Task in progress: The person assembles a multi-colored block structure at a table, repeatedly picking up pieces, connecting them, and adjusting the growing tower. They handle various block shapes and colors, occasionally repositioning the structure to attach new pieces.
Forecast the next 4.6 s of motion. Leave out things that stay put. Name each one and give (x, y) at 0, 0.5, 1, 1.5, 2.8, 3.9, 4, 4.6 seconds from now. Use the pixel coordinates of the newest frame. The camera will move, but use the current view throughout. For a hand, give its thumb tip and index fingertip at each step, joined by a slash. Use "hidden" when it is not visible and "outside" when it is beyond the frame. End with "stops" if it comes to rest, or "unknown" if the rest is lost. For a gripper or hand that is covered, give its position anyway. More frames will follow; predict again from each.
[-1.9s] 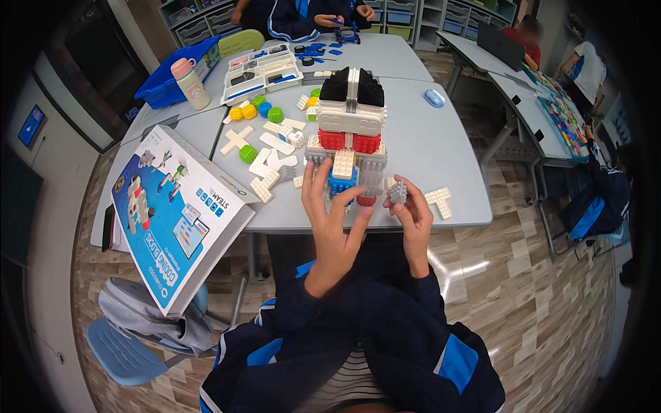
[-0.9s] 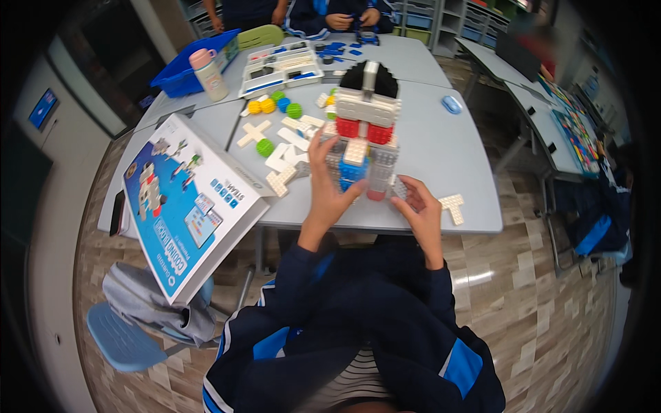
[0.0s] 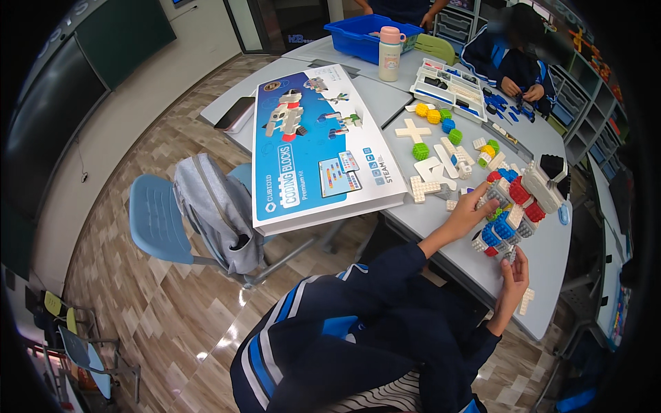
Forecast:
multi-colored block robot: (519, 202) (520, 204) (521, 204) (517, 200) (527, 198) (526, 216) (527, 216) (530, 223)
small gray studded piece: (510, 255) (510, 256) (507, 254) (505, 252) hidden (518, 268) (518, 268) hidden
blue studded cube: (493, 236) (493, 236) (492, 235) (488, 235) (511, 244) (512, 261) (512, 262) hidden
blue studded cube: (506, 225) (507, 226) (504, 225) (495, 222) (515, 226) (514, 248) (514, 249) (513, 253)
left hand: (497, 203)/(498, 185) (497, 204)/(495, 190) (493, 202)/(489, 190) (489, 199)/(483, 190) (494, 212)/(488, 209) (514, 232)/(516, 200) (513, 234)/(516, 201) (517, 242)/(521, 205)
right hand: (504, 261)/(514, 246) (505, 261)/(515, 247) (503, 261)/(512, 247) (501, 260)/(511, 247) (499, 235)/(525, 234) (502, 248)/(519, 244) (502, 250)/(518, 245) (500, 253)/(525, 245)

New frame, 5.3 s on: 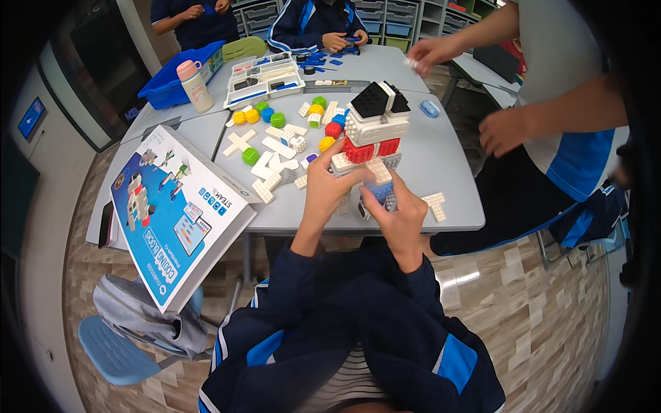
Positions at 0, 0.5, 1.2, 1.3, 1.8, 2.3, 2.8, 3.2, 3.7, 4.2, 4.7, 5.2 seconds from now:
multi-colored block robot: (373, 149) (365, 145) (364, 146) (364, 145) (359, 138) (360, 136) (357, 133) (357, 134) (354, 138) (306, 137) (323, 140) (338, 134)
white cube with black circle: (366, 210) (363, 207) (354, 206) (354, 206) (339, 244) (339, 244) hidden hidden hidden hidden hidden hidden
blue studded cube: (379, 186) (374, 183) (377, 179) (378, 179) (376, 171) (372, 170) (371, 167) (371, 167) (369, 171) (322, 177) (344, 183) (359, 175)
left hand: (372, 174)/(361, 142) (367, 169)/(355, 140) (368, 166)/(357, 139) (369, 165)/(357, 139) (367, 160)/(354, 138) (370, 159)/(351, 131) (367, 156)/(346, 126) (366, 155)/(347, 128) (362, 160)/(342, 131) (311, 159)/(283, 138) (326, 169)/(298, 143) (348, 159)/(310, 135)
right hand: (362, 189)/(384, 170) (360, 185)/(380, 162) (358, 181)/(373, 179) (358, 180)/(373, 178) (356, 176)/(363, 175) (334, 273)/(350, 267) (335, 255)/(346, 255) (347, 240)/(352, 242) (361, 253)/(364, 247) (416, 298)/(415, 295) (402, 302)/(403, 301) (451, 297)/(454, 300)

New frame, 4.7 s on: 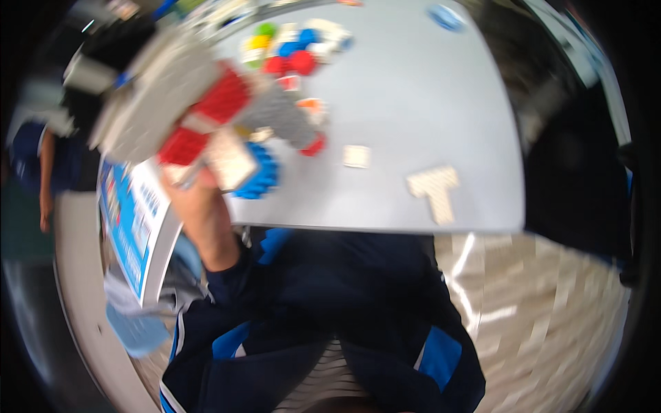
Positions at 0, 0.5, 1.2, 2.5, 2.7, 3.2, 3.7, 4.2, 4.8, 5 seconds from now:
multi-colored block robot: (205, 116) (206, 108) (207, 104) (269, 79) (269, 80) (267, 80) (271, 75) (261, 74) (261, 71) (268, 71)
blue studded cube: hidden hidden hidden hidden hidden hidden hidden (308, 113) (317, 108) (323, 106)
blue studded cube: (254, 171) (256, 166) (258, 157) (297, 139) (299, 138) (293, 140) (303, 130) (290, 129) (290, 125) (297, 126)
left hand: (199, 173)/(179, 130) (204, 164)/(181, 118) (211, 156)/(189, 109) (281, 128)/(247, 74) (280, 128)/(249, 74) (274, 122)/(249, 71) (275, 120)/(254, 69) (262, 113)/(250, 68) (260, 113)/(248, 61) (270, 109)/(255, 65)
right hand: (419, 256)/(422, 255) (475, 260)/(478, 264) (478, 267)/(483, 271) (413, 112)/(421, 97) (399, 93)/(408, 74) (278, 141)/(310, 108) (281, 131)/(301, 129) (276, 130)/(287, 119) (270, 133)/(299, 119) (269, 134)/(301, 123)

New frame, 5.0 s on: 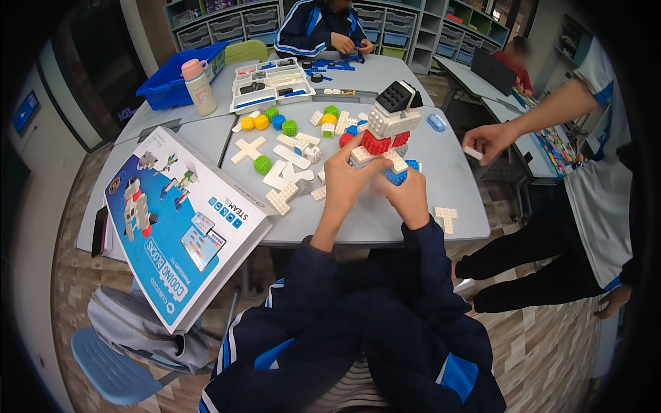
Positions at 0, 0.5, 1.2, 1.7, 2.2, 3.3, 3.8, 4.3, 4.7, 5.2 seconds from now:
multi-colored block robot: (385, 141) (384, 143) (376, 144) (350, 153) (341, 177) (345, 179) stops
white cube with black circle: hidden hidden hidden hidden (396, 167) (396, 167) (396, 167) (396, 167) (397, 167) (408, 176)
blue studded cube: (411, 166) (410, 166) (410, 166) (410, 166) (410, 166) (410, 166) (410, 166) (410, 166) (411, 166) (430, 170)
blue studded cube: (396, 174) (394, 175) (384, 175) (377, 167) (359, 183) (366, 183) stops
left hand: (386, 162)/(371, 136) (386, 165)/(367, 135) (385, 167)/(362, 134) (356, 160)/(353, 149) (341, 177)/(348, 172) (349, 180)/(352, 171) (347, 179)/(354, 170) (343, 180)/(348, 172) stops
right hand: (374, 177)/(384, 177) (376, 178)/(386, 180) (372, 185)/(377, 184) (356, 179)/(386, 164) (349, 194)/(371, 185) (357, 192)/(380, 181) (391, 193)/(395, 178) (430, 179)/(429, 164) (415, 177)/(412, 158) (427, 182)/(432, 161)

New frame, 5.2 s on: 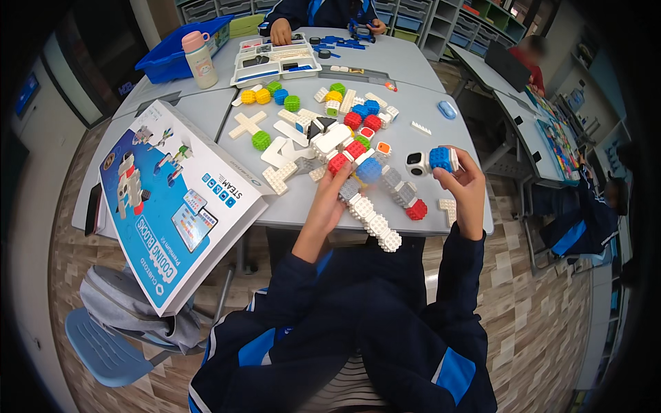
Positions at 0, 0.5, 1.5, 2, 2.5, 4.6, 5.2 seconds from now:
white cube with black circle: (417, 163) (404, 189) (396, 204) (367, 233) (362, 235) hidden hidden
blue studded cube: (441, 159) (426, 182) (417, 204) (396, 228) (390, 238) (420, 173) (420, 173)
left hand: (344, 163)/(352, 154) (344, 168)/(348, 158) (342, 198)/(324, 173) (379, 245)/(368, 215) (370, 235)/(366, 230) (354, 167)/(361, 154) (353, 168)/(358, 156)
right hand: (435, 171)/(441, 149) (426, 185)/(422, 166) (415, 209)/(416, 194) (395, 233)/(400, 212) (382, 236)/(377, 228) (353, 179)/(369, 160) (352, 180)/(367, 168)

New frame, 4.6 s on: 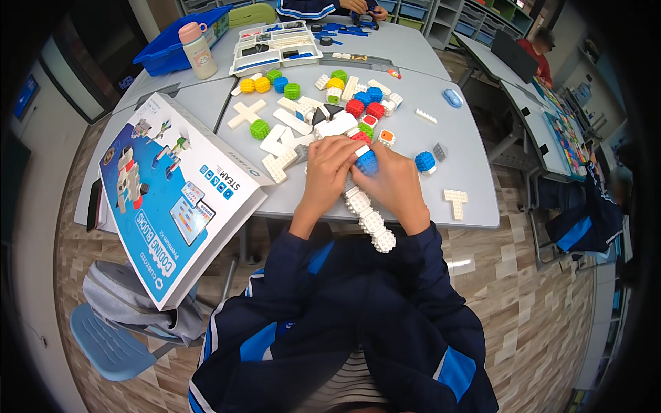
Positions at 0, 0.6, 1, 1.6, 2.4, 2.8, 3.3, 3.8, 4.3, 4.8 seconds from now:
white cube with black circle: hidden hidden hidden (313, 175) (313, 175) (313, 175) (319, 177) (323, 179) (326, 186) (361, 203)
blue studded cube: (367, 162) (365, 163) (363, 164) (371, 162) (412, 144) (435, 138) (430, 147) stops
left hand: (356, 156)/(363, 142) (355, 157)/(360, 144) (355, 157)/(359, 144) (354, 184)/(351, 150) (355, 183)/(352, 149) (354, 185)/(352, 150) (338, 182)/(329, 150) (320, 187)/(315, 171) (326, 195)/(320, 176) (356, 210)/(350, 191)
right hand: (355, 168)/(371, 149) (354, 170)/(370, 157) (354, 171)/(369, 155) (358, 165)/(382, 162) (407, 141)/(418, 141) (427, 140)/(440, 133) (430, 160)/(438, 149) (419, 186)/(422, 175) (376, 211)/(377, 196) (362, 218)/(369, 186)

